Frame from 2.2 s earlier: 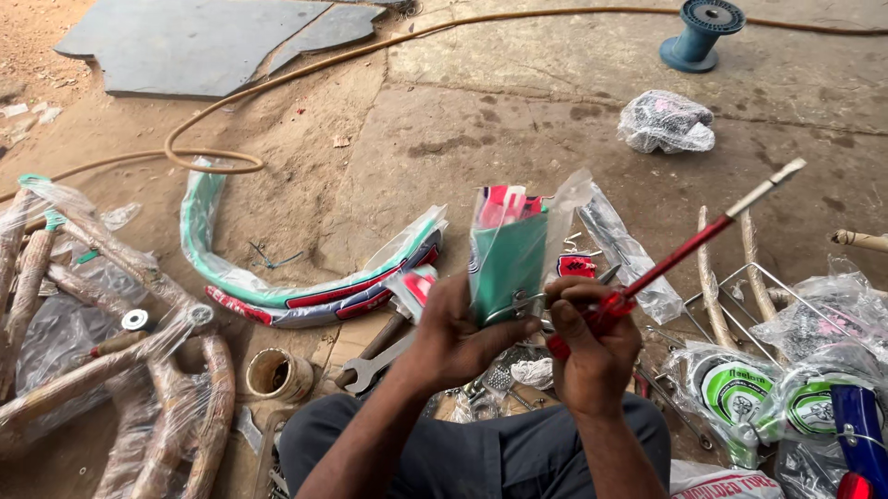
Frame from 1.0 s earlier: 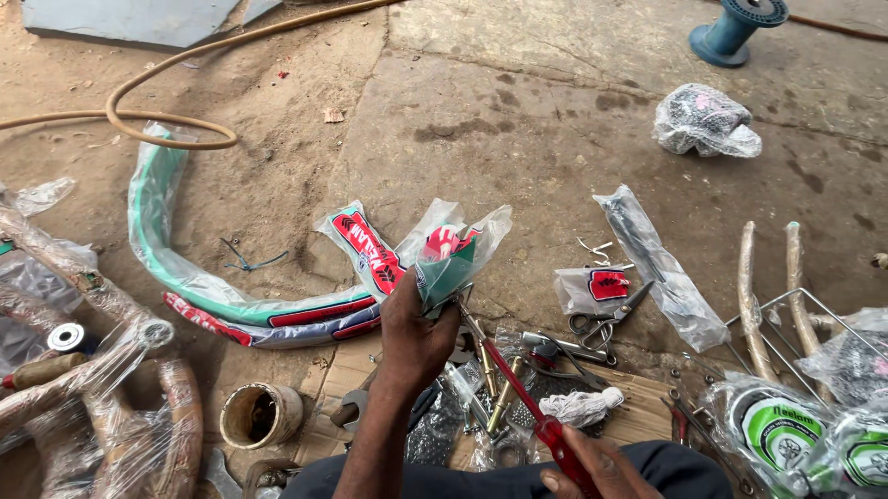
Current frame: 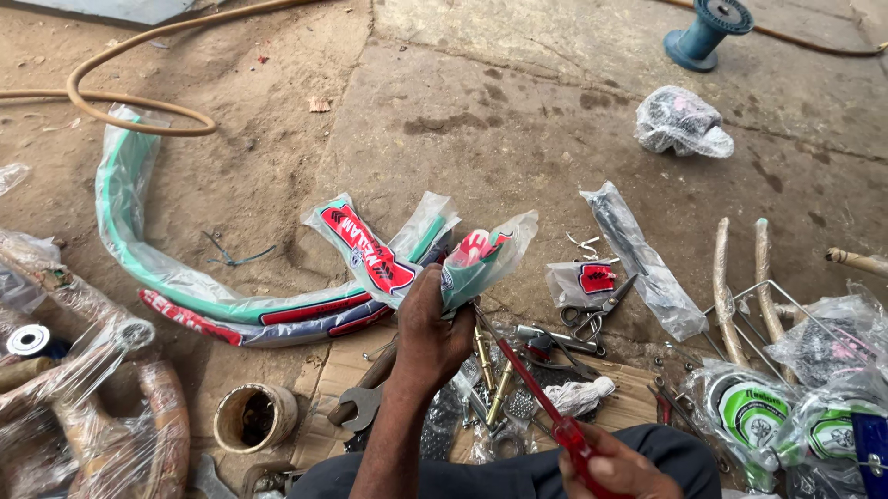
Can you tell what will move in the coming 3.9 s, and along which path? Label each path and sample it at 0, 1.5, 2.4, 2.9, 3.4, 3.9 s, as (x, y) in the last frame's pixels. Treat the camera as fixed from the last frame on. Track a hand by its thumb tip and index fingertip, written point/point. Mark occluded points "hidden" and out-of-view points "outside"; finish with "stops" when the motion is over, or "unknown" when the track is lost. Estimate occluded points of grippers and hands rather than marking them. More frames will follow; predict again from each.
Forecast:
red screwdriver: (552, 413) (553, 410) (550, 409) (543, 415) (537, 409) (543, 394)
left hand: (466, 299)/(457, 278) (473, 298)/(461, 281) (467, 297)/(461, 280) (471, 295)/(464, 282) (467, 294)/(457, 260) (480, 291)/(467, 285)
right hand: (594, 453)/(569, 426) (570, 470)/(591, 433) (577, 461)/(560, 429) (568, 452)/(570, 408) (564, 438)/(544, 419) (578, 428)/(581, 417)

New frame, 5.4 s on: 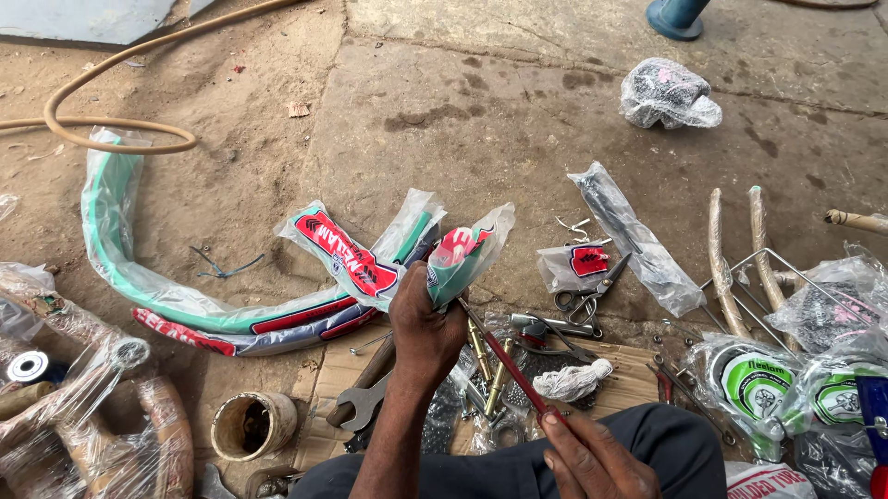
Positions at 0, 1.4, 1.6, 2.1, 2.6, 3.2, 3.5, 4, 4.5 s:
teal mudguard with wire stay: (447, 266) (430, 260) (433, 257) (421, 262) (408, 262) (396, 262) (393, 264) (374, 259) (395, 264)
red screwdriver: (534, 398) (521, 397) (521, 392) (501, 404) (490, 404) (492, 386) (488, 391) (472, 387) (494, 380)
left hand: (453, 290)/(447, 280) (449, 285)/(445, 257) (449, 285)/(442, 252) (443, 292)/(432, 259) (432, 291)/(421, 258) (420, 285)/(410, 260) (418, 290)/(408, 256) (403, 286)/(394, 263) (425, 276)/(399, 250)
right hand: (553, 449)/(550, 415) (565, 449)/(535, 401) (539, 438)/(566, 397) (559, 453)/(512, 417) (498, 464)/(512, 412) (524, 433)/(523, 396) (503, 447)/(513, 402) (517, 419)/(487, 386) (512, 434)/(522, 394)

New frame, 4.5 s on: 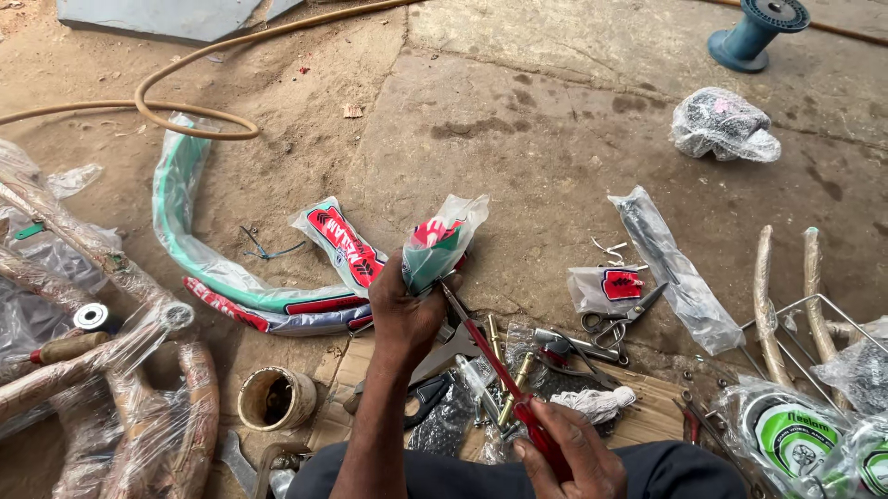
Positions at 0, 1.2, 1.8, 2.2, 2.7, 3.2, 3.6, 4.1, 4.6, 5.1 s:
teal mudguard with wire stay: (427, 258) (381, 244) (787, 435) outside outside outside stops
red screwdriver: (511, 387) (487, 397) (420, 414) stops
navy and red mudguard: (305, 323) (305, 323) (305, 323) (305, 323) (305, 323) (305, 323) (305, 323) (370, 307) (356, 236) (422, 347)
left hand: (454, 275)/(433, 246) (431, 264)/(417, 250) outside outside/(787, 480) (730, 479)/(710, 457) (503, 342)/(488, 327) (422, 311)/(409, 295) (410, 296)/(398, 289) (336, 236)/(344, 207) (369, 324)/(410, 290)
right hand: (523, 444)/(537, 405) (496, 428)/(505, 397) (834, 431)/(722, 380) outside outside (627, 384)/(616, 367) (506, 375)/(505, 359) (508, 374)/(509, 356) (622, 363)/(576, 335) (625, 379)/(601, 347)

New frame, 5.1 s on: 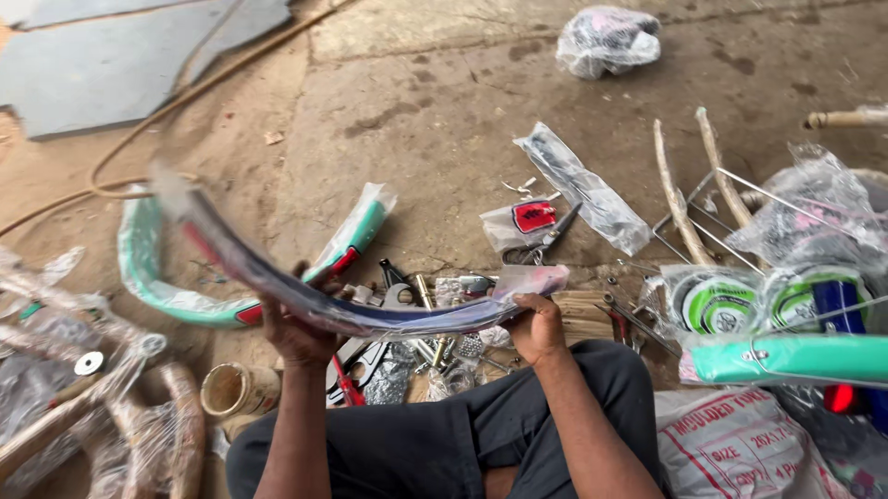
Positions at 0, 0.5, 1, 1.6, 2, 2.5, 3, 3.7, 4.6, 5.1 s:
navy and red mudguard: (347, 316) (387, 321) (426, 297) (415, 292) (413, 307) (432, 285) (405, 263) (389, 255) (480, 296) (505, 309)
large metal scissors: (544, 243) (544, 243) (544, 243) (544, 243) (544, 243) (544, 239) (557, 244) (534, 331) (623, 329) (660, 290)
left hand: (259, 300)/(305, 267) (306, 281)/(330, 283) (353, 286)/(376, 281) (354, 297)/(365, 300) (438, 328)/(417, 287) (444, 289)/(412, 295) (401, 252)/(393, 269) (403, 247)/(414, 253) (463, 247)/(500, 294) (498, 262)/(533, 310)
right hand: (522, 295)/(505, 274) (502, 282)/(503, 260) (525, 266)/(515, 254) (514, 271)/(507, 267) (487, 281)/(482, 277) (538, 250)/(547, 240) (555, 230)/(563, 227) (488, 336)/(475, 315) (539, 326)/(537, 306) (550, 338)/(553, 319)

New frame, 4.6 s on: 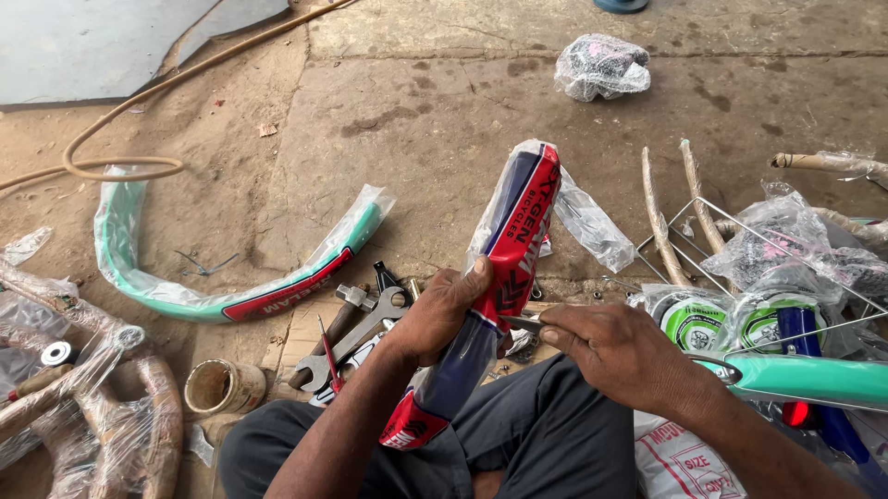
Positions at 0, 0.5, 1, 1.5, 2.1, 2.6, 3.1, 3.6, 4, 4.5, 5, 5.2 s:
navy and red mudguard: (486, 305) (509, 320) (524, 317) (524, 303) (513, 288) (508, 290) (486, 284) (372, 266) (318, 286) (337, 290) (366, 245) (366, 245)
large metal scissors: (624, 344) (660, 310) (689, 259) (720, 306) (697, 341) (680, 349) (692, 323) (589, 321) (588, 333) stops
left hand: (480, 259)/(508, 305) (514, 276)/(539, 322) (529, 279)/(553, 313) (526, 254)/(548, 282) (511, 240)/(528, 276) (516, 243)/(525, 283) (498, 246)/(510, 279) (401, 300)/(391, 281) (298, 239)/(311, 237) (329, 275)/(287, 271) (363, 282)/(351, 274) (419, 308)/(411, 300)
right hand: (546, 337)/(543, 318) (557, 349)/(560, 332) (563, 336)/(570, 327) (574, 328)/(581, 324) (561, 322)/(563, 323) (561, 327)/(566, 325) (609, 278)/(616, 276) (507, 292)/(509, 279) (477, 336)/(476, 326) (447, 349)/(437, 352) (444, 363)/(432, 354) (446, 363)/(438, 355)

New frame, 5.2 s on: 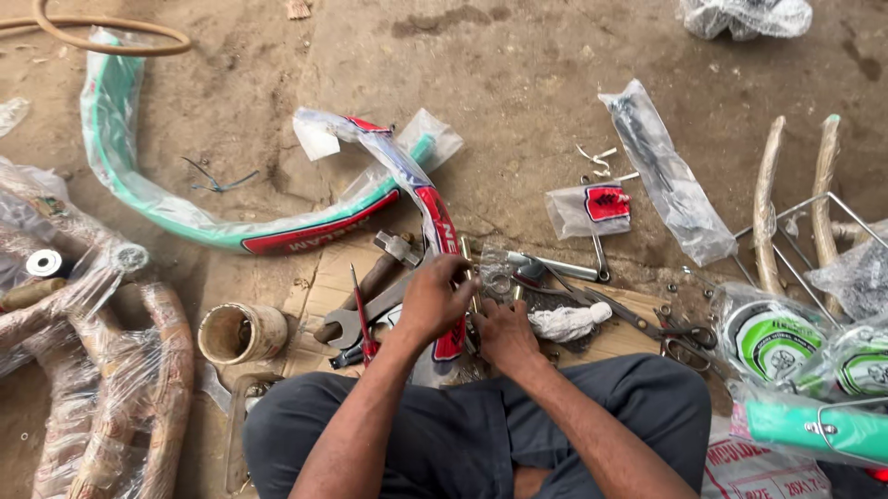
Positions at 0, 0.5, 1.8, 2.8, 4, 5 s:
left hand: (478, 280)/(467, 268) (470, 273)/(464, 267) (490, 290)/(496, 275) (499, 296)/(501, 277) (499, 294)/(500, 278) (504, 282)/(504, 264)
right hand: (487, 334)/(478, 323) (495, 306)/(495, 296) (498, 291)/(494, 279) (507, 278)/(499, 285) (503, 283)/(499, 286) (510, 280)/(511, 276)

